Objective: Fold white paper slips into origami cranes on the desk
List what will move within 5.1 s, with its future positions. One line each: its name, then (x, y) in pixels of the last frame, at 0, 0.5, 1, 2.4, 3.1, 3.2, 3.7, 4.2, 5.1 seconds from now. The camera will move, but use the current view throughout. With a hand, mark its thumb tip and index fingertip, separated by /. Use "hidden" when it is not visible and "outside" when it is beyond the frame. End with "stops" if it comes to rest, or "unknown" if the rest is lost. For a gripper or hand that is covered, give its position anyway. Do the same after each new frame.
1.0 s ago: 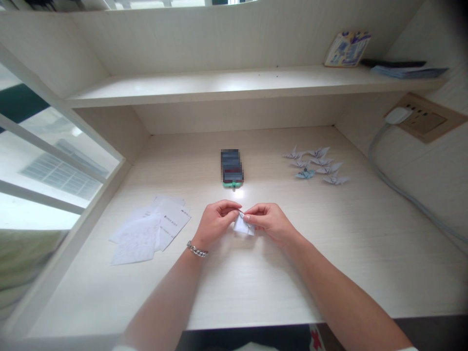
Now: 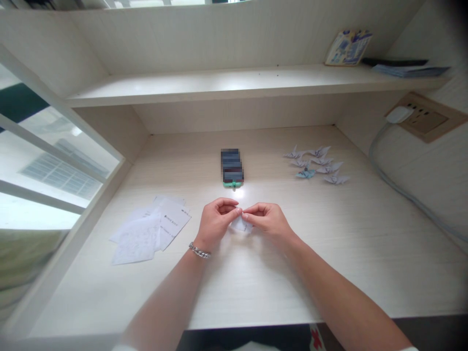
folded white origami paper: (241, 223) (241, 223) (241, 223) (240, 223) (238, 222) (238, 222) (237, 213) (236, 210) (239, 214)
left hand: (243, 212)/(238, 205) (242, 211)/(237, 205) (242, 211)/(237, 205) (241, 210)/(236, 203) (240, 208)/(230, 200) (241, 209)/(234, 201) (242, 211)/(235, 201) (241, 208)/(231, 197) (244, 212)/(239, 204)

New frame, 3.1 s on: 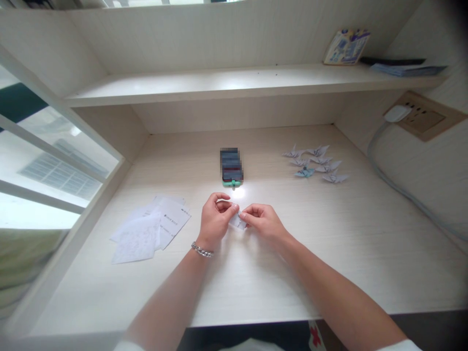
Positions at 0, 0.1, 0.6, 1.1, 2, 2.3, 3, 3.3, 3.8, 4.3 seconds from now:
folded white origami paper: (238, 220) (238, 221) (236, 212) (236, 209) (239, 212) (239, 217) stops
left hand: (239, 207)/(230, 199) (241, 208)/(234, 200) (242, 210)/(234, 200) (241, 207)/(230, 196) (244, 211)/(239, 202) (242, 209)/(240, 210) stops

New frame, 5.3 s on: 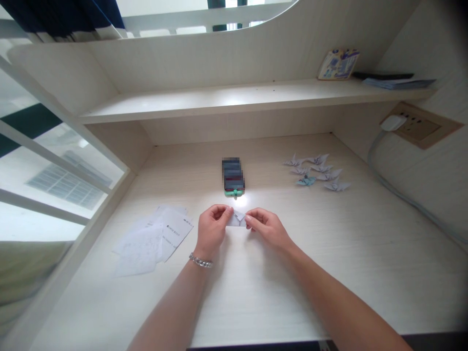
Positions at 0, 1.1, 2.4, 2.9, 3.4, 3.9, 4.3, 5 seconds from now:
folded white origami paper: (238, 218) (260, 218) (241, 214) (245, 224) (244, 227) stops
left hand: (232, 210)/(231, 210) (233, 223)/(235, 226) (248, 222)/(245, 220) (248, 224)/(248, 224) (248, 226)/(248, 224) (245, 226)/(248, 225) (245, 226)/(249, 226) (243, 227)/(245, 229)
right hand: (248, 219)/(247, 221) (265, 209)/(265, 213) (250, 219)/(249, 223) (252, 222)/(253, 221) (251, 225)/(250, 224) (254, 223)/(250, 219) stops

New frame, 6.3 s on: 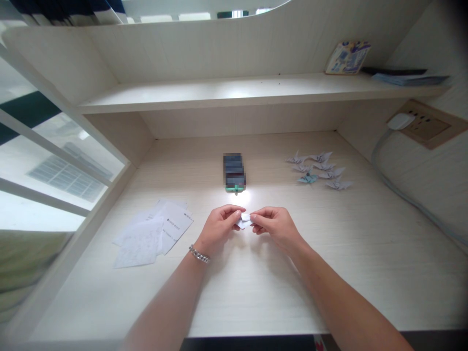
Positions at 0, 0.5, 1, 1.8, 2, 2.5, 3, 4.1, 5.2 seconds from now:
left hand: (242, 214)/(246, 211) (243, 224)/(246, 220) (240, 217)/(246, 216) (249, 225)/(247, 209) (249, 226)/(246, 210) (247, 220)/(246, 210) (243, 224)/(246, 221) (243, 213)/(241, 209) (243, 214)/(243, 208)
right hand: (252, 216)/(250, 219) (250, 221)/(248, 223) (250, 218)/(249, 222) (250, 216)/(248, 220) (250, 216)/(248, 220) (249, 216)/(247, 220) (248, 223)/(247, 228) (259, 206)/(251, 213) (255, 212)/(254, 219)

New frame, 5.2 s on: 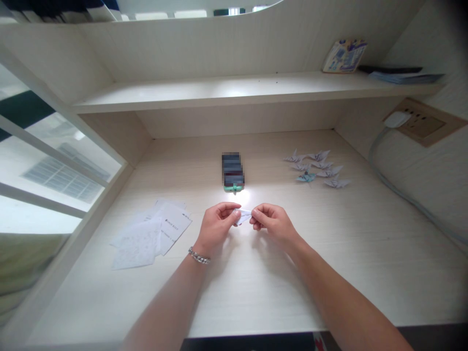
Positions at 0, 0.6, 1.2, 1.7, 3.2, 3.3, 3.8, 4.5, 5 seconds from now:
left hand: (242, 214)/(242, 208) (247, 223)/(245, 209) (245, 216)/(244, 210) (243, 215)/(243, 210) (243, 214)/(245, 222) (244, 215)/(246, 221) (244, 216)/(243, 218) (241, 215)/(242, 218) (247, 223)/(248, 225)
right hand: (253, 211)/(253, 218) (250, 213)/(250, 222) (249, 214)/(250, 224) (248, 215)/(249, 222) (249, 218)/(248, 222) (249, 218)/(248, 222) (249, 218)/(248, 223) (251, 216)/(249, 221) (251, 225)/(249, 229)

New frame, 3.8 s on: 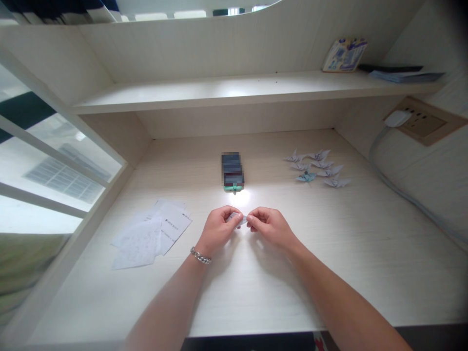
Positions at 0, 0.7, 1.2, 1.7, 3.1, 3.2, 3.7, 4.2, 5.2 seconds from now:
folded white origami paper: (241, 220) (241, 218) (241, 224) (238, 218) (232, 214) (237, 214) (245, 227) (254, 226) (261, 219)
left hand: (243, 216)/(243, 218) (241, 215)/(242, 217) (246, 223)/(248, 225) (239, 217)/(240, 219) (237, 212)/(236, 214) (238, 211)/(238, 213) (247, 219)/(249, 223) (244, 227)/(249, 229) (244, 224)/(247, 226)
right hand: (249, 217)/(248, 223) (251, 216)/(249, 220) (251, 224)/(249, 228) (254, 218)/(251, 221) (261, 216)/(258, 219) (257, 214)/(254, 215) (250, 216)/(248, 220) (258, 211)/(258, 217) (267, 206)/(266, 211)

